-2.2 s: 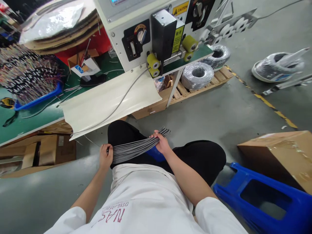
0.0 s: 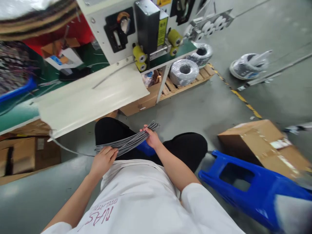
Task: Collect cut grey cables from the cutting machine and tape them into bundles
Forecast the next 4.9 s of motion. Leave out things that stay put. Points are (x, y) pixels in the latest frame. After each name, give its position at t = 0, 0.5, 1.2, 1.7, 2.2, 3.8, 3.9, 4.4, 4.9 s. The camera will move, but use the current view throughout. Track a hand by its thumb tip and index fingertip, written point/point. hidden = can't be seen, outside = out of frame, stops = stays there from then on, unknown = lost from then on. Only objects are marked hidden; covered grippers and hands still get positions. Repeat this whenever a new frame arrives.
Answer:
cut grey cable: (112, 73) (112, 73) (112, 73) (112, 73) (89, 116) hidden hidden hidden hidden

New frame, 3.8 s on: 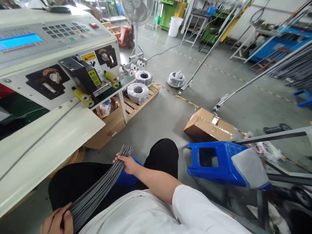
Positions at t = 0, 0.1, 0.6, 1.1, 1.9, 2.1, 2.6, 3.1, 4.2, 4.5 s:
bundle of grey cables: (97, 192) (96, 193) (100, 187) (106, 182) (102, 185) (105, 181) (106, 180) (96, 191) (98, 189) (96, 188)
cut grey cable: (39, 139) (39, 139) (39, 139) (39, 139) (51, 200) (62, 216) (58, 216) outside hidden hidden
cut grey cable: hidden hidden hidden hidden hidden (16, 172) (16, 172) (16, 172) (2, 173) (13, 186)
left hand: (71, 216)/(72, 200) (70, 214)/(72, 199) (70, 210)/(77, 199) (78, 180)/(83, 168) (76, 185)/(76, 181) (99, 185)/(100, 184) (97, 187)/(96, 185) (64, 209)/(64, 207) (55, 156)/(25, 149) (53, 169)/(44, 164)

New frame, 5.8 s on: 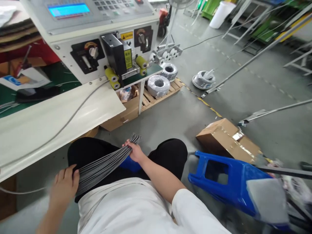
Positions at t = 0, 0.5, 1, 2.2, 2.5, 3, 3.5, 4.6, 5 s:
bundle of grey cables: (103, 166) (104, 168) (106, 167) (111, 161) (111, 162) (105, 166) (105, 166) (105, 168) (111, 161)
cut grey cable: (58, 132) (58, 132) (58, 132) (67, 186) (57, 190) (49, 192) hidden hidden hidden
cut grey cable: hidden hidden hidden (50, 113) (50, 113) (50, 113) (50, 113) (13, 159) (68, 180)
left hand: (75, 173)/(73, 168) (80, 170)/(81, 170) (82, 147)/(81, 141) (104, 167)/(105, 164) (103, 168)/(105, 164) (81, 175)/(81, 169) (82, 173)/(84, 168) (76, 139)/(72, 136) (92, 169)/(95, 165)

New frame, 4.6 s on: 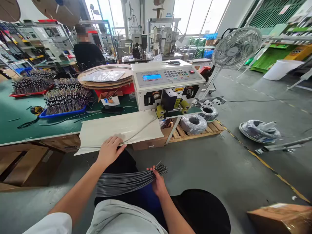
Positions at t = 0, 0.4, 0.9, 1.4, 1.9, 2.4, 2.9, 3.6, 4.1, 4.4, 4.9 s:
bundle of grey cables: (128, 183) (136, 179) (134, 179) (133, 180) (134, 180) (135, 181) (131, 181) (136, 179) (133, 180) stops
cut grey cable: (117, 144) (119, 173) (111, 172) (91, 166) hidden hidden hidden hidden hidden hidden hidden
cut grey cable: hidden hidden (121, 133) (121, 133) (121, 133) (124, 134) (123, 136) (110, 176) (102, 171) (102, 176) hidden
left hand: (124, 146)/(123, 142) (122, 177)/(124, 174) (120, 180)/(122, 174) (109, 173)/(111, 173) (119, 176)/(124, 172) (132, 144)/(133, 134) (132, 141)/(130, 129) (127, 177)/(126, 177) (117, 180)/(118, 173) (115, 181)/(116, 172) (116, 181)/(120, 172)

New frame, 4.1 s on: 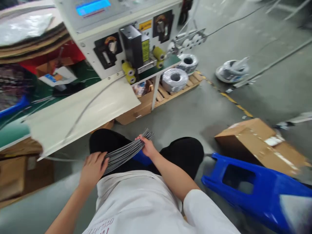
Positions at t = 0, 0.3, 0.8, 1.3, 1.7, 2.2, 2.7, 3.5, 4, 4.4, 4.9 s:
bundle of grey cables: (124, 153) (123, 155) (124, 155) (121, 156) (122, 156) (125, 152) (125, 153) (117, 158) (118, 159) (122, 156) (121, 156)
cut grey cable: (85, 109) (85, 109) (85, 109) (93, 119) (95, 121) (105, 156) (97, 165) (79, 166) (79, 161) hidden hidden
cut grey cable: hidden hidden hidden hidden hidden hidden (82, 113) (82, 113) (82, 113) (82, 113) (85, 130)
left hand: (108, 160)/(108, 153) (107, 161)/(107, 153) (109, 160)/(110, 152) (106, 127)/(101, 115) (106, 124)/(93, 109) (112, 155)/(114, 151) (117, 160)/(119, 156) (91, 157)/(93, 151) (95, 155)/(97, 150) (108, 145)/(110, 138) (102, 129)/(101, 124)

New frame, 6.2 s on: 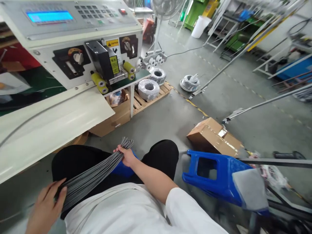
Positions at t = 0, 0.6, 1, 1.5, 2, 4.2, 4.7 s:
bundle of grey cables: (93, 177) (97, 174) (94, 177) (94, 175) (96, 172) (122, 149) hidden
cut grey cable: (44, 111) (44, 111) (44, 111) (55, 138) (60, 185) hidden hidden
left hand: (64, 191)/(66, 179) (70, 184)/(74, 176) (60, 155)/(58, 144) (65, 143)/(55, 131) (68, 178)/(68, 176) unknown

